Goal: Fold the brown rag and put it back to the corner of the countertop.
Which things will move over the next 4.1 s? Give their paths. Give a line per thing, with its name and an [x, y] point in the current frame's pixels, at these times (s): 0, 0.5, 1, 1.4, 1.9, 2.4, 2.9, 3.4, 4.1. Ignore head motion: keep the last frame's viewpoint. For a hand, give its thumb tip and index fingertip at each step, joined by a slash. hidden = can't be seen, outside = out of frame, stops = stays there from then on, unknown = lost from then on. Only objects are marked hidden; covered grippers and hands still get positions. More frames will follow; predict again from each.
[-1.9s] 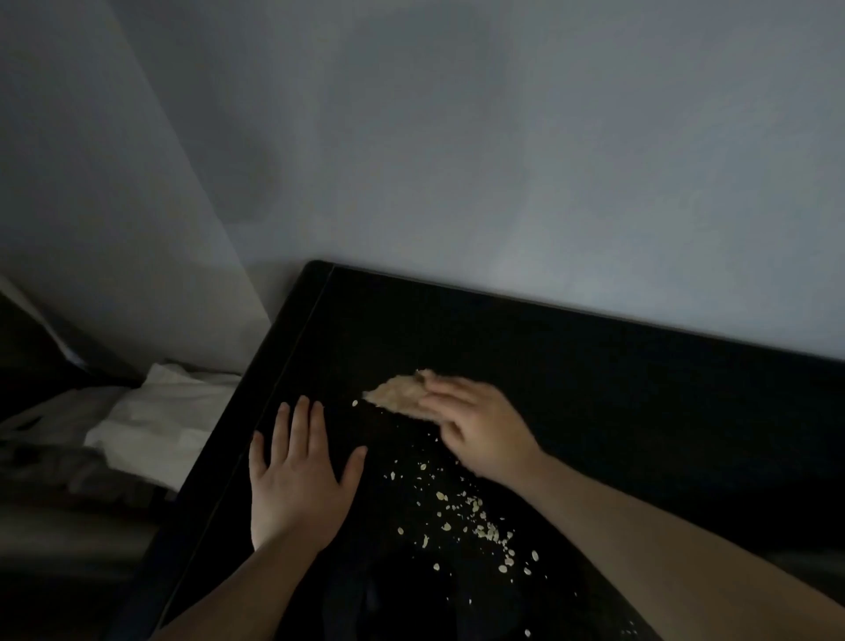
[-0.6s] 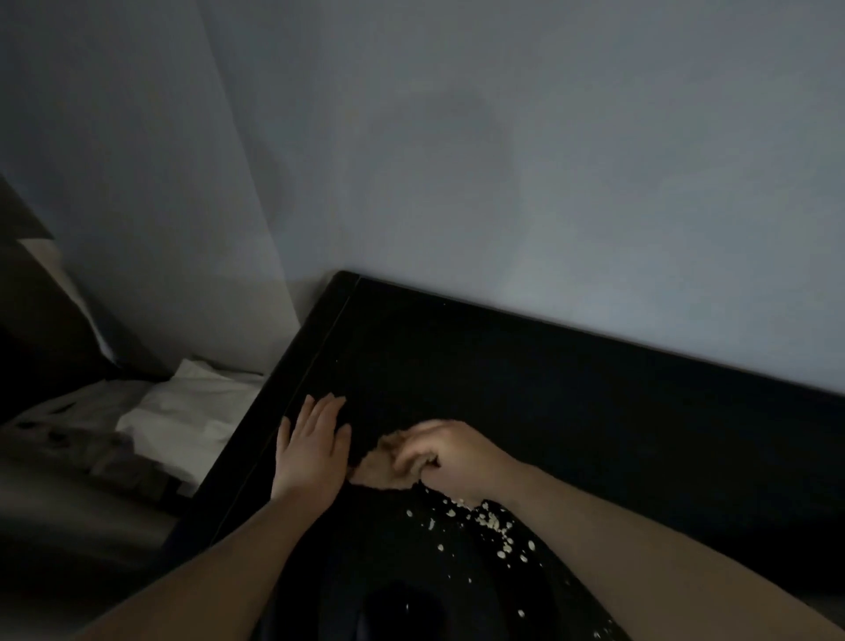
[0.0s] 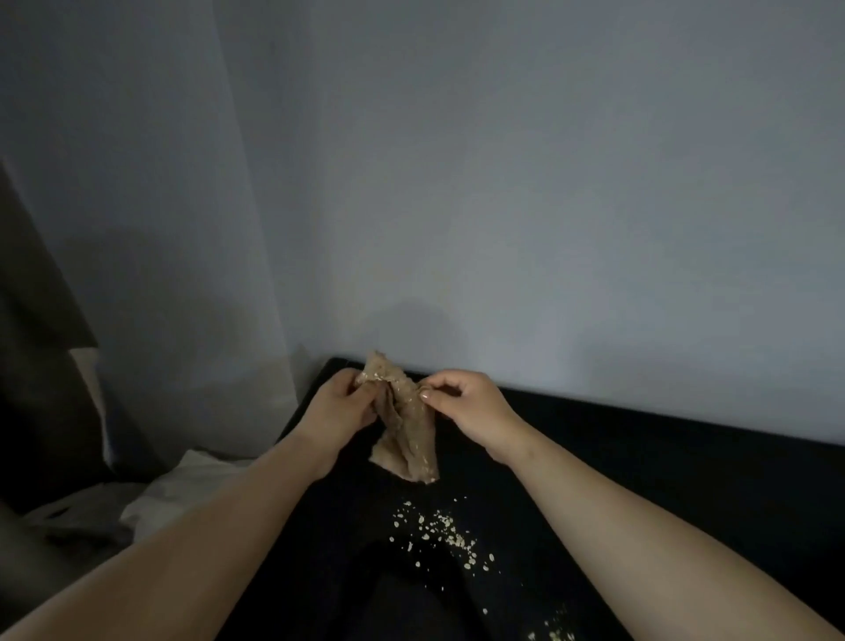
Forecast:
brown rag: [404, 423] [413, 407] [368, 424] [357, 405] [378, 416] [350, 417] [381, 435] [374, 419] [376, 439]
left hand: [378, 383]/[383, 386] [363, 372]/[365, 364] [339, 421]/[338, 397] [328, 363]/[334, 367] [330, 337]/[336, 352] [352, 331]/[343, 326] [326, 377]/[336, 365] [306, 364]/[277, 332] [335, 409]/[321, 432]
right hand: [418, 390]/[408, 387] [441, 354]/[426, 357] [408, 358]/[392, 360] [417, 341]/[401, 331] [383, 319]/[384, 321] [417, 321]/[401, 309] [391, 354]/[407, 339] [441, 376]/[444, 335] [424, 405]/[431, 405]

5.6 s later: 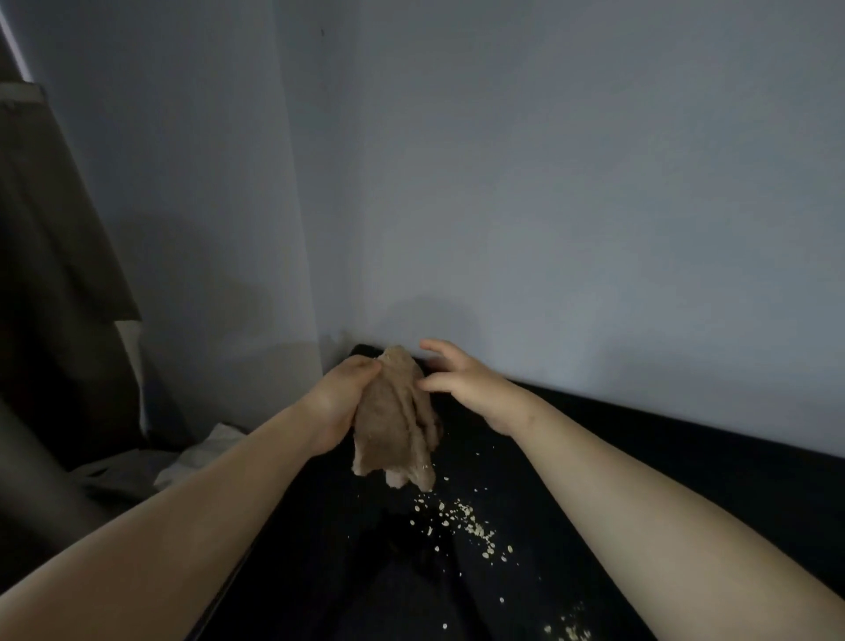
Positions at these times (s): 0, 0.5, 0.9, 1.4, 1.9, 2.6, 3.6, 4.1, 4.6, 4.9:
brown rag: [393, 420] [334, 397] [351, 410] [380, 386] [421, 382] [476, 443] [505, 478] [490, 468] [414, 405] [389, 442]
left hand: [380, 359]/[393, 367] [340, 350]/[331, 343] [392, 409]/[379, 390] [422, 384]/[413, 365] [466, 382]/[457, 364] [516, 471]/[529, 452] [533, 515]/[554, 497] [526, 501]/[539, 479] [450, 418]/[450, 398] [437, 450]/[429, 425]
right hand: [418, 385]/[413, 344] [437, 380]/[439, 368] [456, 398]/[458, 386] [480, 407]/[487, 386] [500, 410]/[498, 389] [534, 436]/[532, 406] [588, 480]/[583, 444] [574, 496]/[571, 453] [573, 495]/[575, 453] [565, 501]/[568, 454]

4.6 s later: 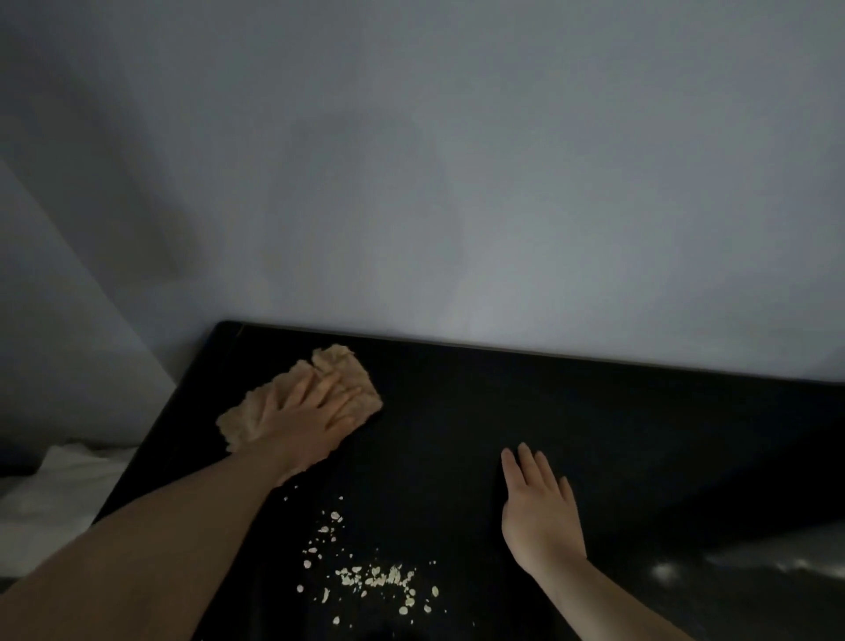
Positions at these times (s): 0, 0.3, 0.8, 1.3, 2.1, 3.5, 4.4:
brown rag: [301, 403] [263, 471] [209, 546] [125, 579] [267, 636] outside outside
left hand: [351, 414]/[351, 382] [332, 469]/[323, 430] [281, 529]/[266, 488] [204, 553]/[197, 505] [347, 620]/[332, 555] outside outside
right hand: [509, 491]/[508, 435] [500, 501]/[500, 439] [478, 543]/[472, 475] [478, 559]/[470, 488] [492, 612]/[471, 539] outside outside

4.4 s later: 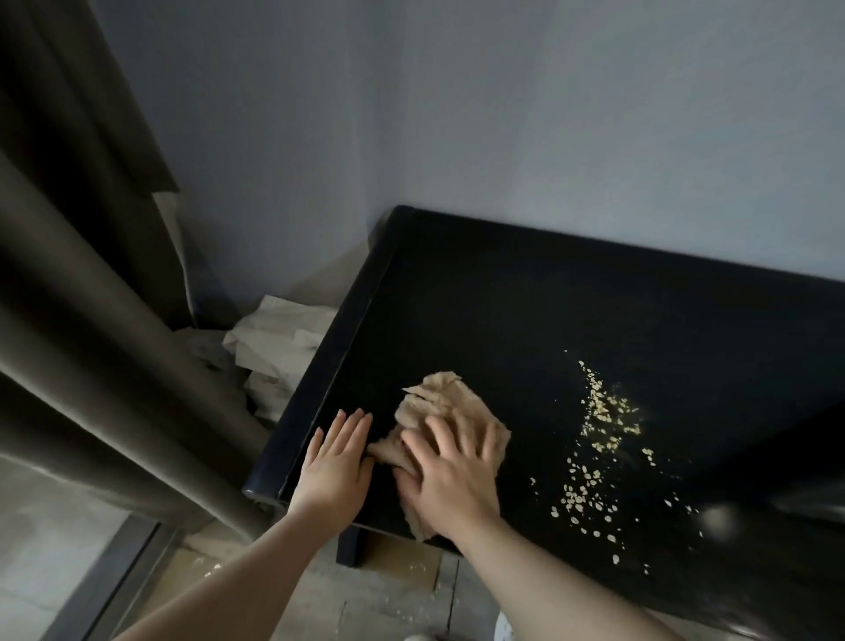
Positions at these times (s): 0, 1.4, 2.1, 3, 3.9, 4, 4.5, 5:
brown rag: [442, 434] [449, 451] [584, 478] [761, 482] [700, 415] [741, 411] [606, 382] [600, 322]
left hand: [369, 444]/[365, 399] [398, 464]/[389, 414] [475, 466]/[460, 421] [540, 455]/[529, 413] [536, 416]/[516, 389] [536, 401]/[516, 369] [540, 371]/[517, 337] [546, 365]/[517, 332]
right hand: [403, 469]/[409, 438] [411, 506]/[411, 473] [557, 519]/[548, 487] [733, 484]/[763, 451] [692, 428]/[690, 407] [726, 420]/[745, 394] [608, 399]/[591, 375] [594, 317]/[580, 310]

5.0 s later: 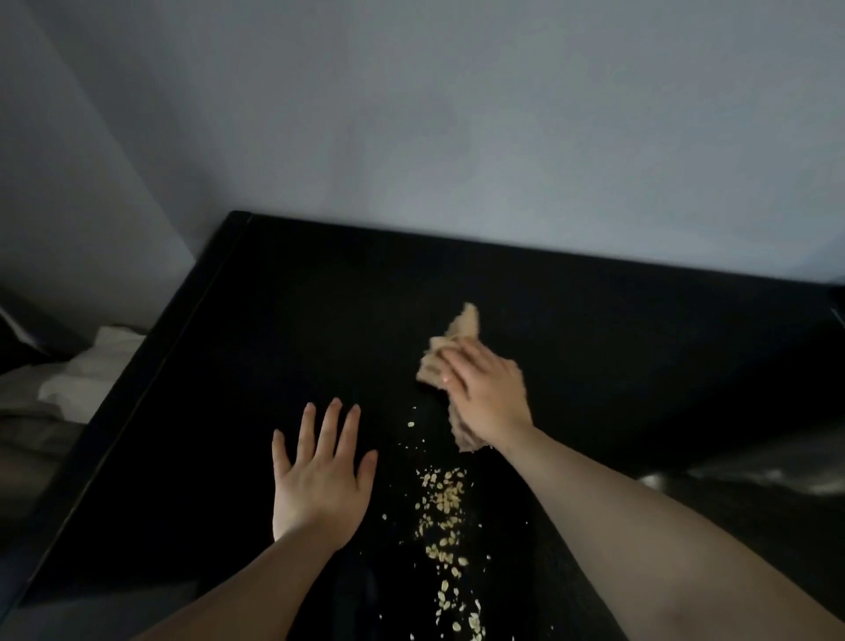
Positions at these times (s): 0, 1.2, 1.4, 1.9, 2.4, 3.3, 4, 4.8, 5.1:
brown rag: [456, 367] [447, 567] [448, 616] outside outside outside outside outside outside
left hand: [369, 448]/[346, 395] [453, 576]/[437, 500] outside/[439, 549] outside outside outside outside outside outside
right hand: [442, 366]/[437, 348] [468, 581]/[448, 515] outside/[448, 565] outside outside outside outside outside outside

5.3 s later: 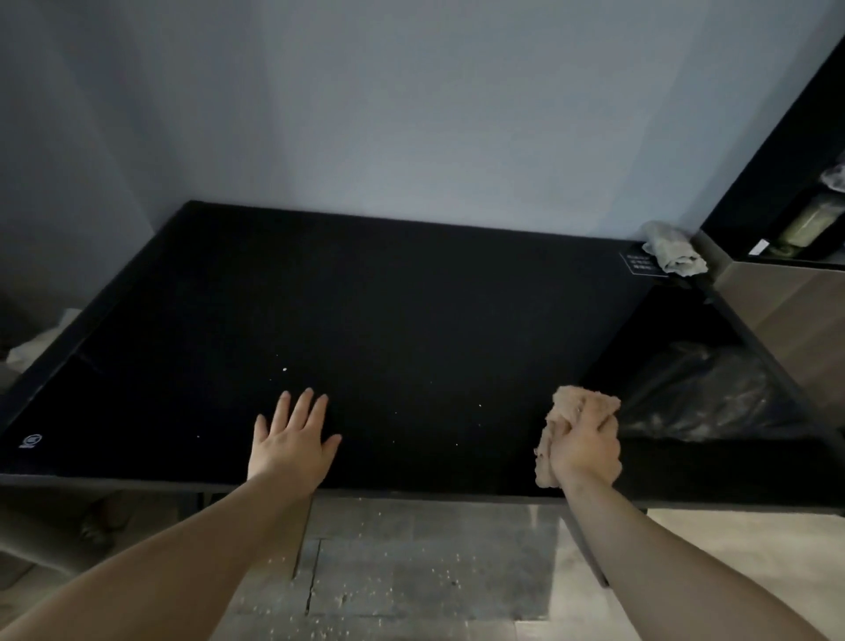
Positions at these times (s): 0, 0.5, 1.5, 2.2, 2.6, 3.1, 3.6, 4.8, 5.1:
brown rag: [574, 423] [399, 412] [352, 422] [349, 376] [307, 333] [258, 438] [387, 434] [227, 474] [269, 511]
left hand: [337, 428]/[322, 386] [333, 428]/[318, 387] [313, 418]/[318, 386] [192, 396]/[180, 367] [186, 403]/[179, 367] [189, 414]/[191, 378] [179, 429]/[194, 390] [157, 441]/[163, 399] [179, 447]/[196, 408]
right hand: [557, 418]/[594, 397] [413, 426]/[401, 408] [365, 448]/[359, 407] [352, 408]/[343, 375] [303, 354]/[304, 324] [273, 452]/[248, 434] [370, 478]/[381, 438] [237, 519]/[216, 483] [272, 545]/[263, 520]

